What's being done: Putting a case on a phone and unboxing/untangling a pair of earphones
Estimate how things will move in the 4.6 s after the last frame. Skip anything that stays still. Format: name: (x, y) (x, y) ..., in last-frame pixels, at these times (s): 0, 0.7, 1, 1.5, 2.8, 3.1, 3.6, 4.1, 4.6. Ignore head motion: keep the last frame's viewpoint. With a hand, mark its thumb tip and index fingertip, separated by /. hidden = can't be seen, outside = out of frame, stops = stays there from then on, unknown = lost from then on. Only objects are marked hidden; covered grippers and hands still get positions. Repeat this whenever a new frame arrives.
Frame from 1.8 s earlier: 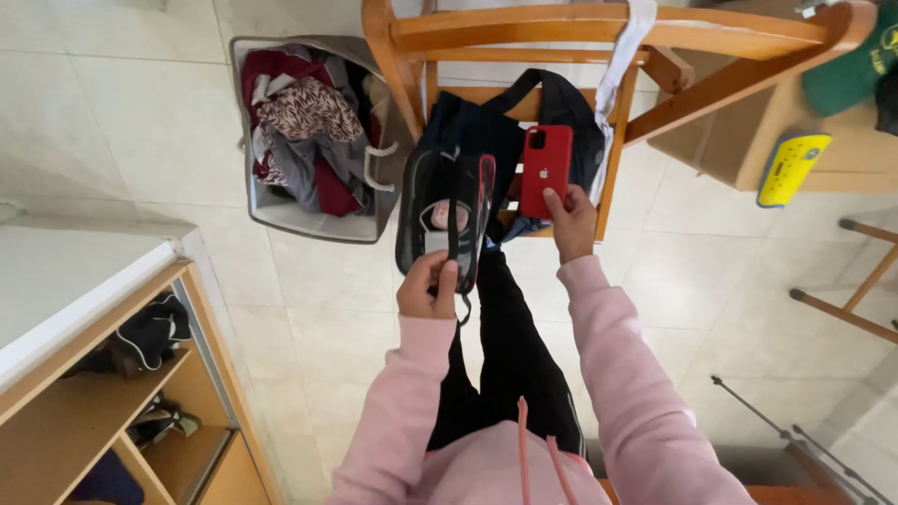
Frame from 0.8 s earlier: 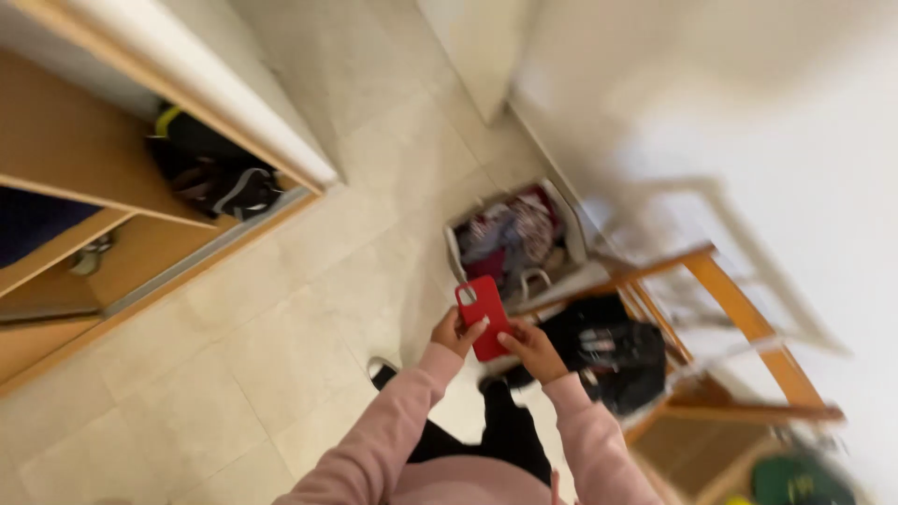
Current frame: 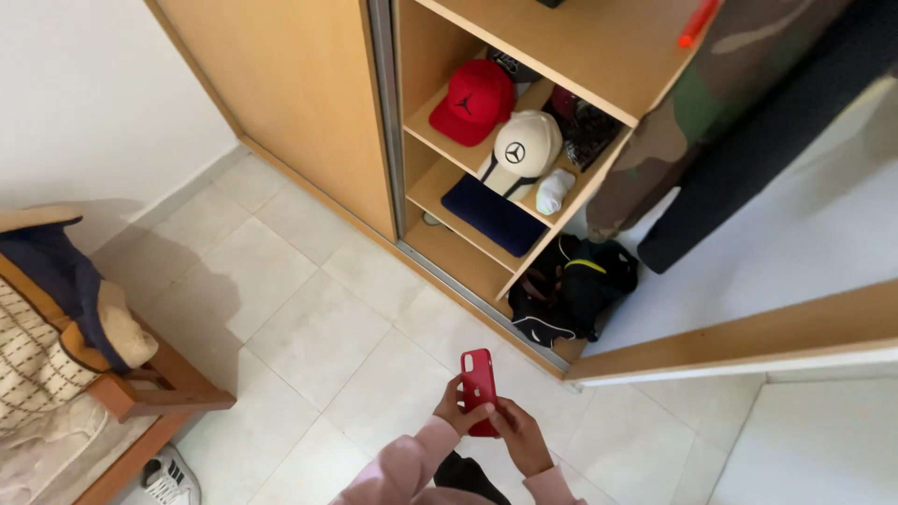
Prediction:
red phone case: (480, 391) (426, 248) (362, 194) (395, 158) (471, 128) (473, 136) (488, 196) (482, 219) (478, 217)
clear plastic phone case box: hidden outside outside hidden (468, 187) (462, 199) (471, 196) stops
left hand: (492, 406)/(463, 376) (433, 255)/(417, 234) (369, 197)/(362, 180) (397, 169)/(401, 143) (466, 125)/(462, 123) (468, 140)/(460, 134) (477, 192)/(473, 203) (467, 209)/(469, 224) (463, 215)/(463, 232)
right hand: (490, 408)/(483, 399) outside outside unknown

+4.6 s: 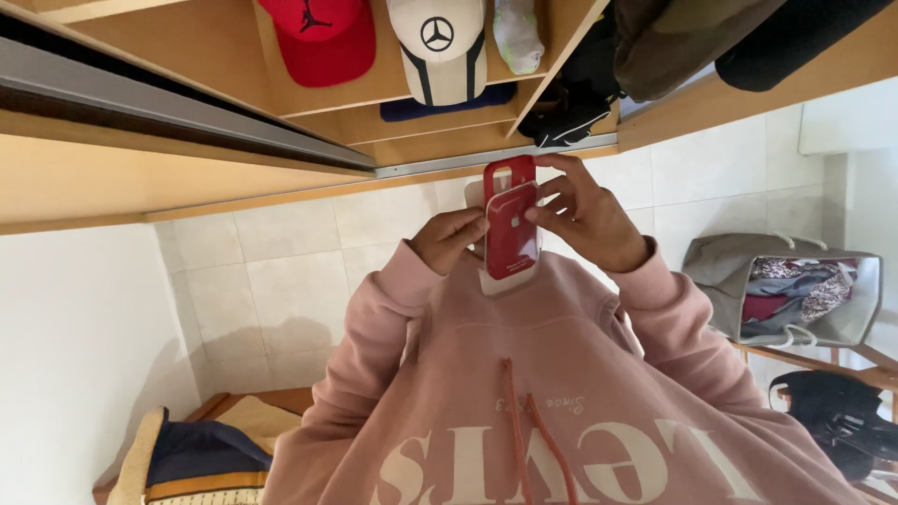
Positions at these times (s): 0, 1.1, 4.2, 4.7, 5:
red phone case: (511, 217) (504, 236) hidden hidden hidden
left hand: (489, 222)/(502, 234) (482, 208)/(477, 180) (280, 204)/(293, 199) (296, 212)/(309, 208) (298, 218)/(310, 213)
right hand: (529, 214)/(535, 160) (533, 195)/(536, 182) unknown

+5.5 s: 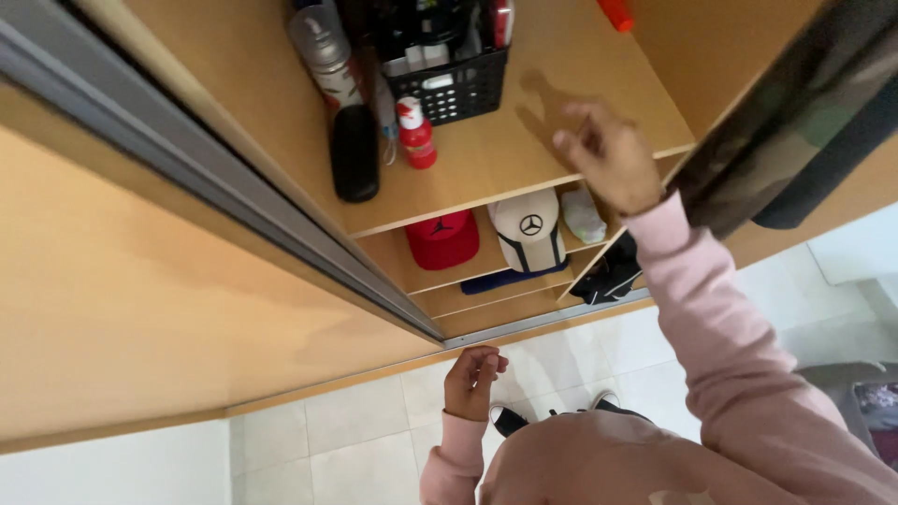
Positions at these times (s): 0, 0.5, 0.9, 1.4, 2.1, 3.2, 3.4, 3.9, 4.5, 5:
left hand: (492, 360)/(498, 357) (881, 412)/(882, 417) outside outside outside outside outside outside outside outside
right hand: (555, 142)/(565, 115) (760, 387)/(713, 365) outside outside outside outside outside outside outside outside

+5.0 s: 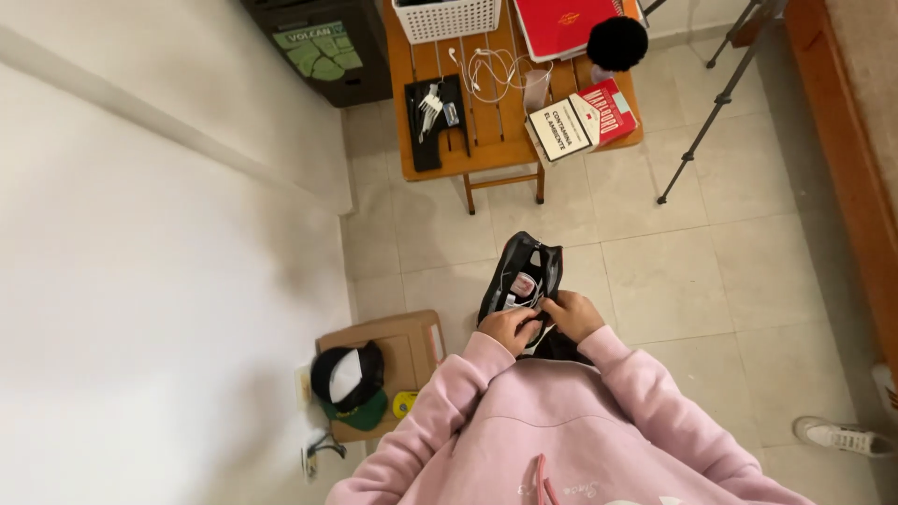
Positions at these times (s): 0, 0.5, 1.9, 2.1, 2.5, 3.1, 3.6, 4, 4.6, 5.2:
black zip pouch with clear panel: (521, 285) (498, 176) (499, 137) (500, 135) (495, 91) stops
white wired earphones: (490, 73) (490, 73) (502, 86) (496, 45) outside (426, 72) (531, 167) (611, 232) (661, 263) (639, 260)
left hand: (539, 323)/(538, 315) (475, 131)/(477, 133) (482, 92)/(483, 90) (481, 39)/(478, 33) outside (425, 42)/(425, 42) (546, 142)/(541, 148) (643, 237)/(633, 231) (577, 248)/(570, 246) (623, 231)/(627, 229)
right hand: (539, 301)/(547, 313) (510, 198)/(523, 205) (513, 144)/(521, 157) (517, 137)/(527, 146) (514, 88)/(519, 92) (417, 73)/(436, 60) (571, 210)/(561, 198) (631, 256)/(633, 246) (687, 264)/(683, 263) (656, 254)/(653, 253)

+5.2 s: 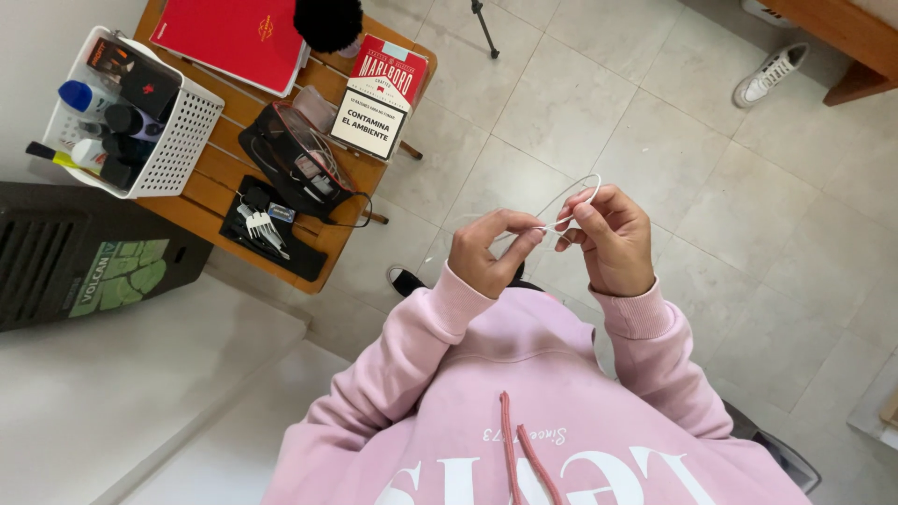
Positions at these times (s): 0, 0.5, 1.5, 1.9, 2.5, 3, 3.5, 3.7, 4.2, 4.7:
white wired earphones: (568, 210) (508, 223) (506, 221) (510, 213) (516, 197) (520, 223) (514, 218) (517, 227) (530, 217) (540, 219)
left hand: (541, 229)/(543, 226) (513, 218)/(508, 213) (504, 225)/(509, 214) (512, 230)/(511, 230) (516, 231)/(512, 223) (489, 215)/(487, 218) (483, 222)/(483, 223) (490, 238)/(491, 237) (483, 253)/(489, 245) (507, 264)/(511, 250)
right hand: (579, 204)/(575, 202) (518, 233)/(512, 239) (513, 226)/(513, 222) (524, 217)/(519, 221) (521, 223)/(520, 221) (535, 217)/(536, 219) (529, 221)/(533, 220) (524, 226)/(525, 225) (560, 210)/(561, 199) (564, 206)/(571, 169)

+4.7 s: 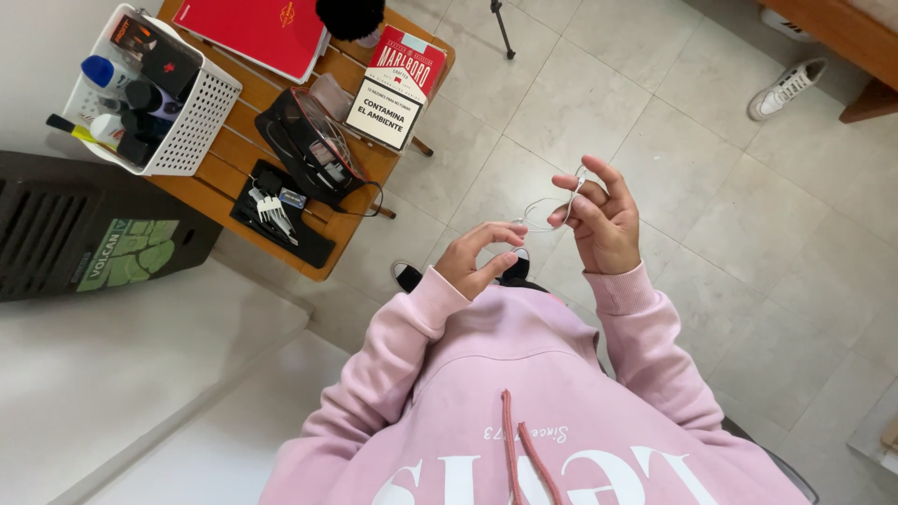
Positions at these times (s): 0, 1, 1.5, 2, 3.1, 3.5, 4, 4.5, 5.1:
white wired earphones: (553, 213) (544, 223) (562, 222) (557, 227) (548, 221) (545, 237) (547, 235) (539, 221) (537, 223)
left hand: (517, 256)/(522, 243) (537, 234)/(535, 229) (497, 235)/(500, 233) (553, 232)/(557, 226) (543, 233)/(544, 227) (542, 247)/(544, 244) (529, 243)/(526, 240) (519, 222)/(521, 219) (529, 234)/(518, 235)
right hand: (577, 201)/(586, 165) (554, 212)/(550, 205) (593, 204)/(595, 195) (565, 231)/(566, 225) (557, 226)/(555, 224) (554, 232)/(552, 231) (559, 235)/(558, 232) (548, 226)/(548, 223) (555, 220)/(554, 216)

